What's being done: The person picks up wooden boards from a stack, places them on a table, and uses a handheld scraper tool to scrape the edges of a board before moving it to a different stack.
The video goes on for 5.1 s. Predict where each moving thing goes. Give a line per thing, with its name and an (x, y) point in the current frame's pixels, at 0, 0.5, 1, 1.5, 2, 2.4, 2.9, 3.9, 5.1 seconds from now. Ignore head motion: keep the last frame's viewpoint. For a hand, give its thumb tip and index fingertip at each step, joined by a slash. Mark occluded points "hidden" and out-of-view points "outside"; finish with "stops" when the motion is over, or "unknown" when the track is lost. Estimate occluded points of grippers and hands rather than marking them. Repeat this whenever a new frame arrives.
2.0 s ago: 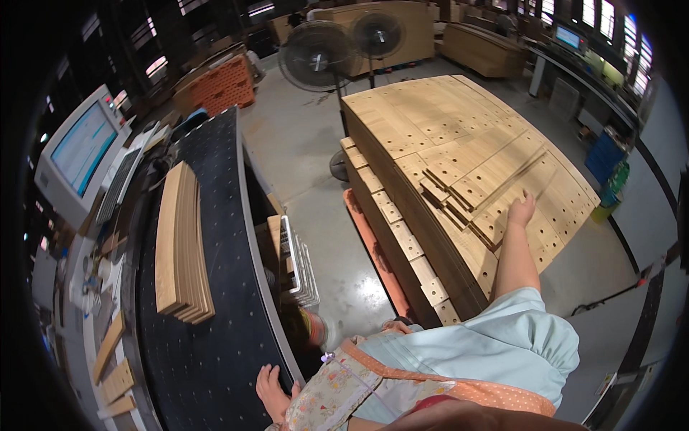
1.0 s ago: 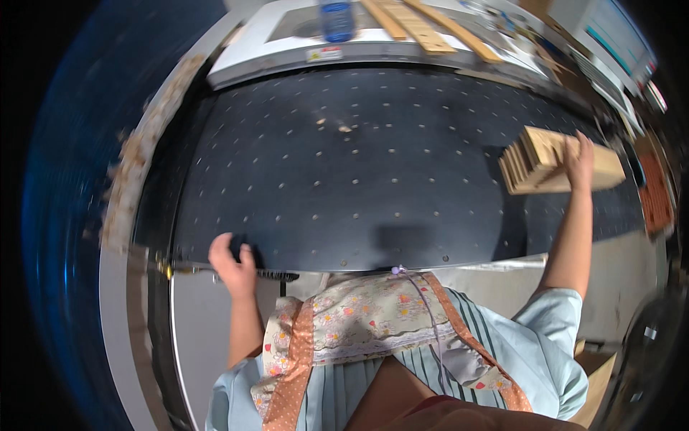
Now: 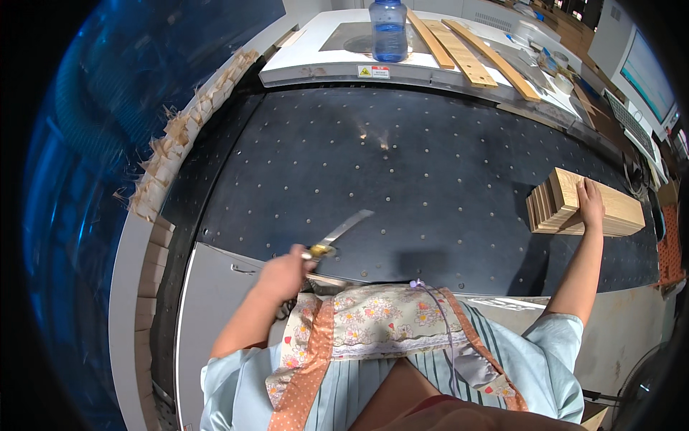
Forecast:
yellow air blow gun with metal nozzle: (321, 250) (353, 260) (292, 200) (188, 235) (187, 236) (188, 244) stops
plain light wooden board: (603, 199) (603, 199) (603, 199) (603, 199) (603, 199) (603, 199) (563, 191) (485, 200) (364, 186)
left hand: (306, 263)/(293, 255) (335, 268)/(324, 253) (286, 215)/(276, 210) (206, 234)/(199, 235) (202, 239)/(195, 241) (219, 260)/(218, 268) (316, 238)/(307, 223) (331, 213)/(346, 204) (286, 215)/(271, 195)
right hand: (578, 183)/(585, 178) (576, 183)/(584, 177) (576, 184)/(585, 179) (584, 182)/(589, 176) (583, 179)/(588, 173) (579, 184)/(585, 177) (507, 205)/(530, 175) (463, 237)/(469, 220) (384, 215)/(389, 171)

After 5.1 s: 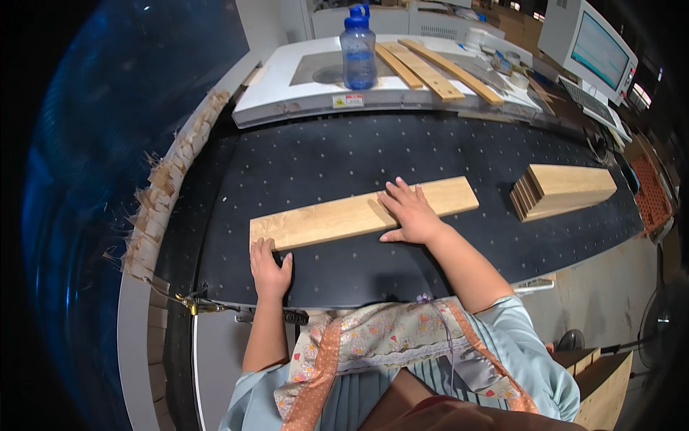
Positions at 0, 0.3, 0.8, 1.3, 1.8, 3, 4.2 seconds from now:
left hand: (286, 256)/(267, 239) (276, 255)/(256, 243) (269, 255)/(252, 243) (273, 255)/(255, 238) (269, 248)/(254, 232) (267, 250)/(255, 237) (259, 246)/(248, 235)

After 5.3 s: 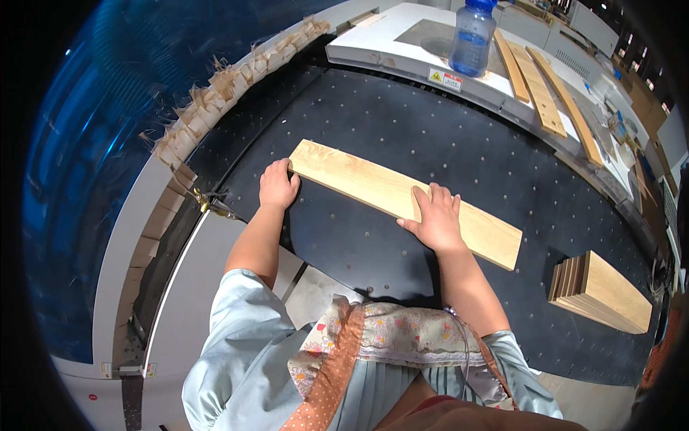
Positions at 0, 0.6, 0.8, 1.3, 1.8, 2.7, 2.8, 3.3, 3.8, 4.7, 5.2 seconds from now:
plain light wooden board: (404, 197) (406, 200) (407, 201) (404, 202) (402, 206) (409, 212) (407, 213) (450, 199) (459, 228) (420, 142) (425, 118)
light wooden board with drilled holes: hidden hidden hidden hidden hidden (468, 114) (468, 114) (468, 114) (460, 111) (353, 193) (366, 190)
left hand: (293, 175)/(287, 161) (292, 175)/(286, 162) (292, 177)/(287, 163) (295, 181)/(288, 165) (288, 181)/(285, 167) (283, 179)/(281, 168) (283, 180)/(279, 167) (349, 149)/(348, 131) (418, 108)/(413, 93) (288, 204)/(281, 179) (404, 160)/(416, 140)
right hand: (402, 222)/(417, 187) (398, 221)/(414, 189) (399, 224)/(415, 190) (402, 226)/(418, 192) (400, 233)/(419, 193) (392, 231)/(409, 194) (392, 233)/(408, 195) (442, 233)/(470, 204) (445, 277)/(486, 261) (422, 163)/(434, 131) (474, 221)/(491, 196)

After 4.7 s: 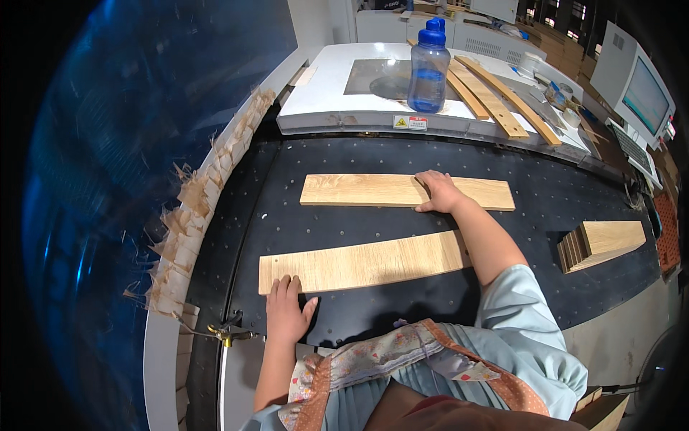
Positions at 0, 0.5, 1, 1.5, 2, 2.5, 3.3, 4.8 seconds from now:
plain light wooden board: (409, 191) (411, 168) (396, 161) (345, 142) (350, 144) (352, 143) (324, 143) (324, 143)
light wooden board with drilled holes: (368, 264) (388, 259) (386, 264) (386, 264) (386, 264) (386, 264) (396, 254) (404, 240)
left hand: (312, 301)/(293, 279) (405, 216)/(410, 193) (405, 174)/(401, 168) (347, 146)/(340, 145) (335, 146)/(332, 147) (334, 146)/(330, 144) (383, 280)/(388, 244) (243, 334)/(222, 333)
right hand: (417, 209)/(416, 175) (489, 244)/(496, 218) (525, 326)/(535, 314) (531, 330)/(540, 317) (522, 326)/(532, 312) (521, 325)/(532, 312) (429, 267)/(430, 233) (441, 238)/(439, 226)

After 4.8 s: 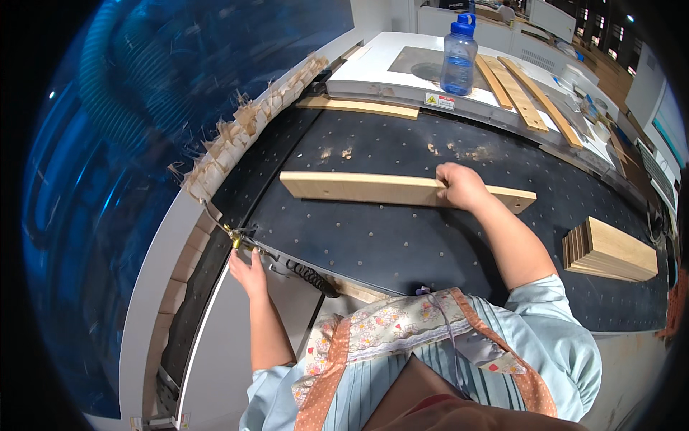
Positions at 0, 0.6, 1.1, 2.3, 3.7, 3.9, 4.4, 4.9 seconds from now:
yellow air blow gun with metal nozzle: (235, 236) (255, 237) (260, 275) (309, 218) (288, 200) (287, 201) (325, 236) (312, 231)
light wooden board with drilled holes: (409, 191) (426, 173) (447, 140) (402, 171) (403, 171) (401, 171) (394, 170) (430, 98)
left hand: (250, 252)/(233, 248) (267, 243)/(271, 246) (262, 284)/(248, 281) (304, 231)/(293, 229) (289, 212)/(277, 215) (287, 214)/(274, 214) (324, 250)/(313, 243) (312, 245)/(299, 242)
right hand: (442, 194)/(442, 183) (425, 175)/(430, 166) (446, 145)/(452, 134) (395, 162)/(391, 157) (399, 165)/(394, 159) (397, 165)/(392, 159) (389, 168)/(387, 154) (415, 107)/(425, 93)

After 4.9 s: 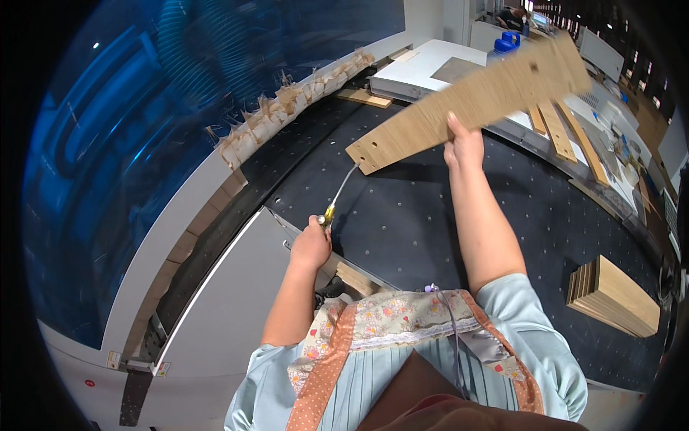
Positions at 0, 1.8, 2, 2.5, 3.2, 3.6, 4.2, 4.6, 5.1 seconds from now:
yellow air blow gun with metal nozzle: (328, 214) (346, 208) (346, 208) (339, 200) (341, 195) (359, 196) (354, 196) (338, 207) (264, 197)
light wooden board with drilled holes: (463, 109) (469, 172) (469, 172) (470, 171) (469, 171) (469, 172) (470, 172) (476, 171) (497, 93)
left hand: (326, 228)/(315, 223) (341, 222)/(328, 216) (341, 222)/(328, 217) (334, 214)/(322, 209) (338, 210)/(324, 204) (353, 209)/(341, 203) (347, 209)/(334, 202) (333, 219)/(321, 208) (269, 204)/(262, 199)
right hand: (446, 114)/(459, 103) (468, 178)/(473, 170) (467, 177)/(473, 170) (467, 176)/(472, 169) (465, 177)/(472, 169) (465, 177)/(471, 169) (466, 177)/(471, 170) (473, 176)/(479, 169) (497, 97)/(505, 88)

